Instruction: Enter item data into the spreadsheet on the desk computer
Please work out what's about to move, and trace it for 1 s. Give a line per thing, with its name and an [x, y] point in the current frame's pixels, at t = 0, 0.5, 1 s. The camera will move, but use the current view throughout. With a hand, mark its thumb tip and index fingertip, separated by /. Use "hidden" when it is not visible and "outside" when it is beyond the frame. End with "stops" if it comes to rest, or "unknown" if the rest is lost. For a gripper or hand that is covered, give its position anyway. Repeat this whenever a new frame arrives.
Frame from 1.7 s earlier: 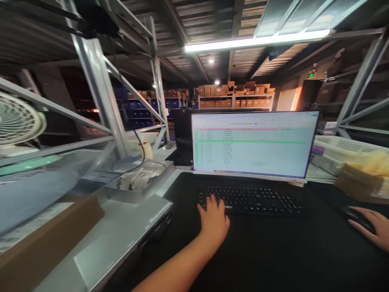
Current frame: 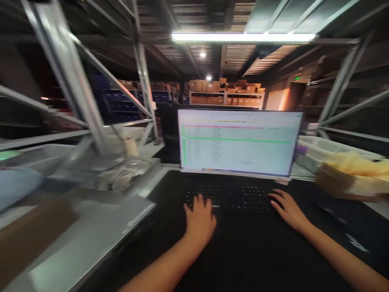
right hand: [270, 201]/[266, 196] [284, 201]/[283, 195] [273, 200]/[274, 192]

